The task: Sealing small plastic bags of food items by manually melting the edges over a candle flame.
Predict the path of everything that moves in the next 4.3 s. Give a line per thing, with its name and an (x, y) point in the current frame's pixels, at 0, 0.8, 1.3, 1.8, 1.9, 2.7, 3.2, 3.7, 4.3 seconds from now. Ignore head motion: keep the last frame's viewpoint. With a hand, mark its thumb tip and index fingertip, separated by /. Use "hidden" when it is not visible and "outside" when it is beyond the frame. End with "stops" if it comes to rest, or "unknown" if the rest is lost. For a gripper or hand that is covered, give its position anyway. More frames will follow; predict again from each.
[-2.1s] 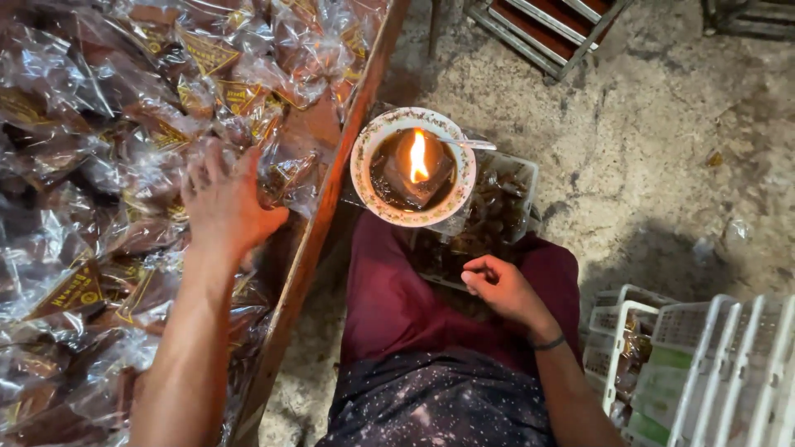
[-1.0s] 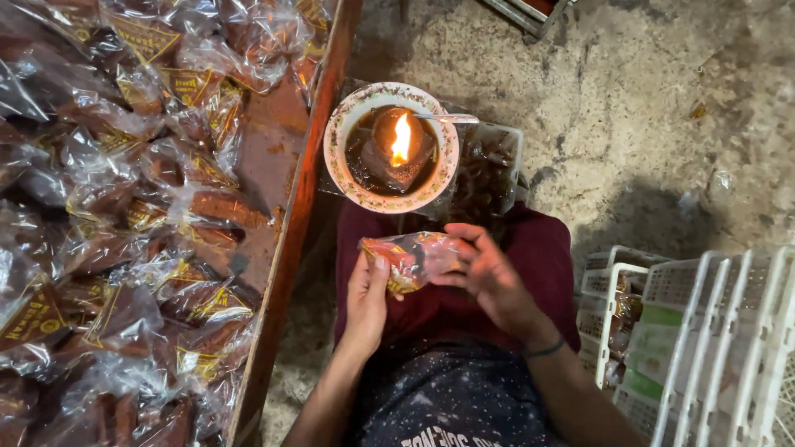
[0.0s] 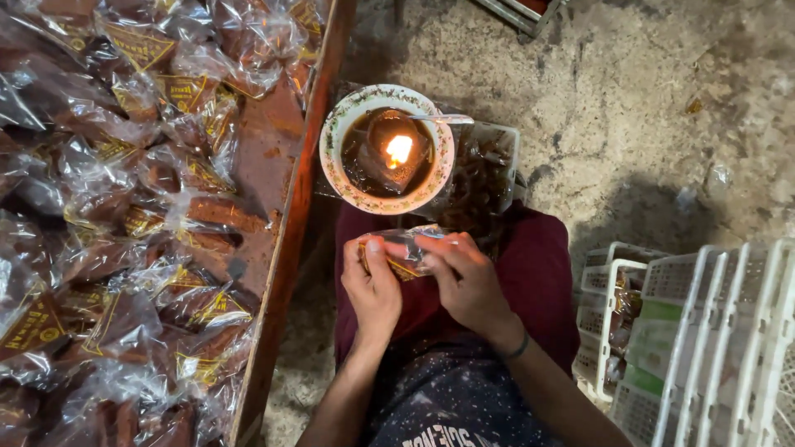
clear bag of brown food with yellow label: (404, 252) (400, 221) (409, 244) hidden hidden hidden hidden hidden hidden
clear bag of brown food with yellow label: (224, 212) (224, 212) (224, 212) (224, 212) (209, 221) (434, 256) (433, 286) (431, 261) (411, 254)
left hand: (369, 239)/(384, 248) (370, 226)/(382, 224) (390, 239)/(385, 237) (227, 225)/(150, 201) (211, 222)/(191, 226) (409, 264)/(414, 250) (420, 260)/(378, 232) (427, 260)/(421, 254) (392, 245)/(400, 249)
right hand: (427, 255)/(415, 241) (398, 194)/(403, 202) (407, 236)/(410, 254) (459, 255)/(465, 244) (451, 262)/(455, 249) (408, 298)/(423, 236) (419, 276)/(423, 311) (445, 264)/(427, 253) (436, 241)/(436, 265)

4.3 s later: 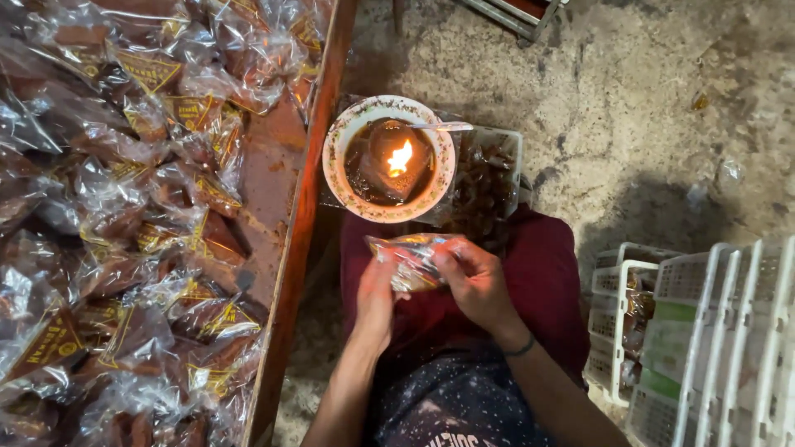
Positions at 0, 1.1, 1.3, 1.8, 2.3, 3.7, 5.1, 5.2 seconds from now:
clear bag of brown food with yellow label: (412, 261) (395, 259) (397, 238) (407, 257) hidden hidden hidden hidden
clear bag of brown food with yellow label: (216, 236) (216, 236) (216, 236) (216, 236) hidden (417, 277) (418, 268) (407, 264)
left hand: (393, 253)/(402, 256) (370, 241)/(377, 253) (378, 234)/(391, 248) (394, 252)/(386, 256) (260, 201)/(232, 197) (390, 254)/(409, 267) (389, 235)/(394, 251) (373, 231)/(382, 246)
right hand: (435, 247)/(436, 272) (399, 245)/(393, 251) (405, 200)/(399, 211) (406, 237)/(410, 265) (470, 258)/(477, 249) (463, 265)/(452, 233) (420, 290)/(433, 289) (431, 271)/(443, 285)

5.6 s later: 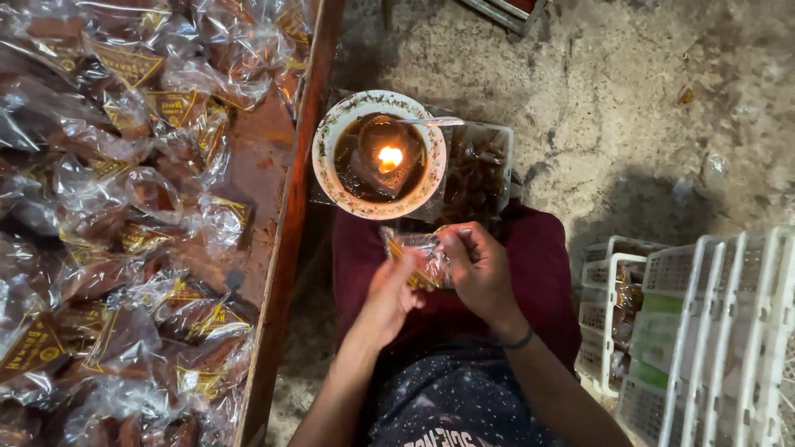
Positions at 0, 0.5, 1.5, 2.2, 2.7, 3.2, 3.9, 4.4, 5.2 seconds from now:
clear bag of brown food with yellow label: (420, 258) (404, 249) (408, 256) (393, 229) (382, 245) hidden hidden hidden hidden
clear bag of brown food with yellow label: (224, 223) (224, 223) (224, 223) (224, 223) (224, 223) (210, 217) (403, 258) (416, 286) (400, 259)
left hand: (414, 249)/(422, 255) (386, 238)/(396, 251) (413, 258)/(402, 231) (343, 251)/(362, 247) (363, 245)/(364, 236) (260, 216)/(240, 202) (386, 281)/(383, 238) (426, 301)/(421, 269) (408, 270)/(391, 239)
right hand: (447, 233)/(443, 238) (443, 234)/(453, 235) (419, 255)/(415, 262) (400, 197)/(398, 208) (396, 244)/(400, 257) (455, 250)/(471, 238) (404, 282)/(403, 286) (426, 263)/(444, 286) (436, 260)/(430, 255)

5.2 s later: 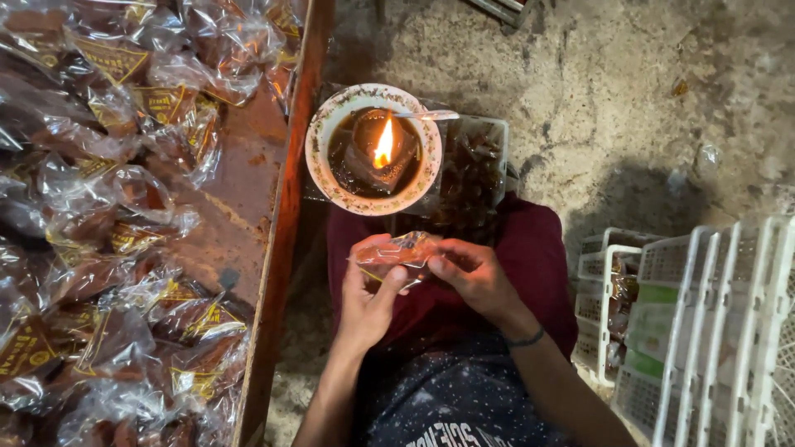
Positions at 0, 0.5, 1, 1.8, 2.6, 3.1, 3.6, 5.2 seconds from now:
clear bag of brown food with yellow label: (395, 257) (403, 262) (450, 270) (392, 250) (400, 251) (383, 257) (412, 278) (441, 270)
left hand: (403, 267)/(385, 236) (425, 273)/(402, 256) (342, 247)/(366, 254) (376, 239)/(380, 240) (371, 237)/(382, 247) (345, 222)/(347, 228) (415, 249)/(419, 246) (332, 286)/(333, 268)
right hand: (431, 257)/(425, 252) (437, 250)/(430, 253) (472, 233)/(452, 263) (428, 276)/(428, 277) (420, 251)/(406, 235) (412, 264)/(425, 281) (406, 264)/(407, 278) (436, 251)/(472, 264)

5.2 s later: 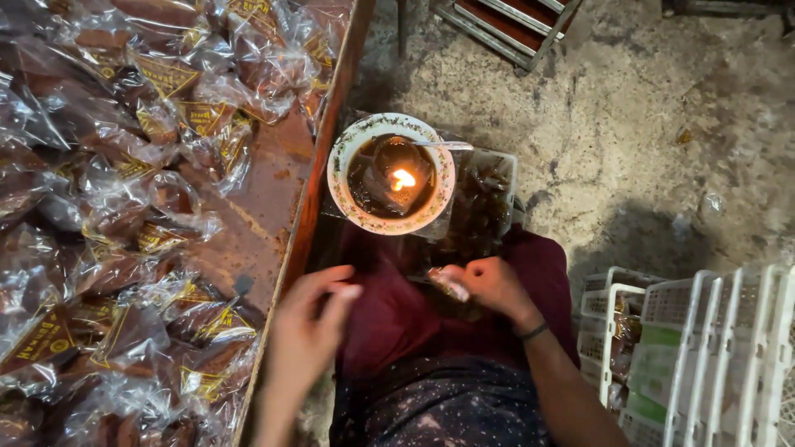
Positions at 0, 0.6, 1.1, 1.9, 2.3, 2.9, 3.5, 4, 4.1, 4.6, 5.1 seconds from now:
clear bag of brown food with yellow label: hidden hidden hidden hidden hidden hidden (214, 264) (375, 297) (398, 296) (410, 273) (415, 284)
right hand: (446, 270)/(481, 285) (462, 276)/(464, 274) (451, 278)/(451, 275) (458, 275)/(456, 275) (457, 274)/(456, 274) (460, 278)/(460, 272) (456, 278)/(454, 274) (390, 302)/(381, 309) (414, 294)/(403, 300) (438, 269)/(441, 277) (432, 264)/(435, 271)

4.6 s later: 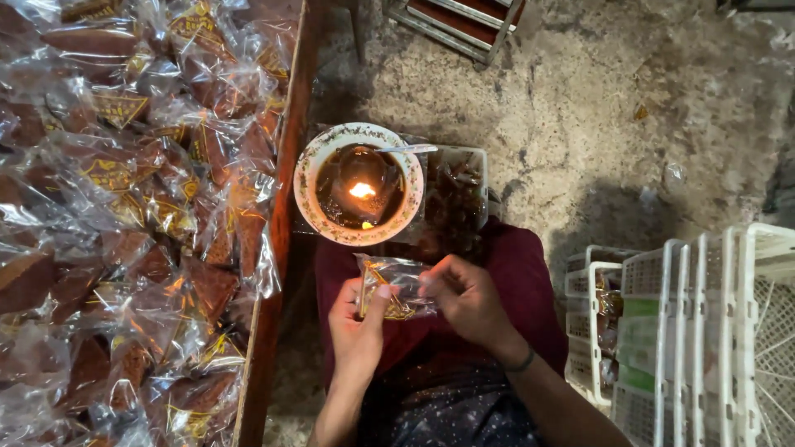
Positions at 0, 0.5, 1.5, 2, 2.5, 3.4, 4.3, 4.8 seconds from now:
clear bag of brown food with yellow label: (395, 287) (402, 297) (361, 296) (376, 278) (390, 261) (430, 290) hidden hidden
clear bag of brown food with yellow label: (252, 238) (252, 238) (252, 238) (252, 238) (252, 238) (252, 238) (369, 299) (385, 302)
left hand: (385, 287)/(389, 288) (380, 278)/(397, 283) (305, 269)/(310, 266) (405, 284)/(410, 287) (345, 305)/(349, 298) (327, 279)/(317, 274) (332, 294)/(314, 266) (378, 307)/(383, 300)
right hand: (423, 279)/(427, 287) (416, 274)/(421, 281) (401, 303)/(405, 313) (400, 306)/(404, 315) (395, 230)/(391, 242) (429, 259)/(446, 296) (379, 299)/(366, 287) (397, 311)/(402, 313)

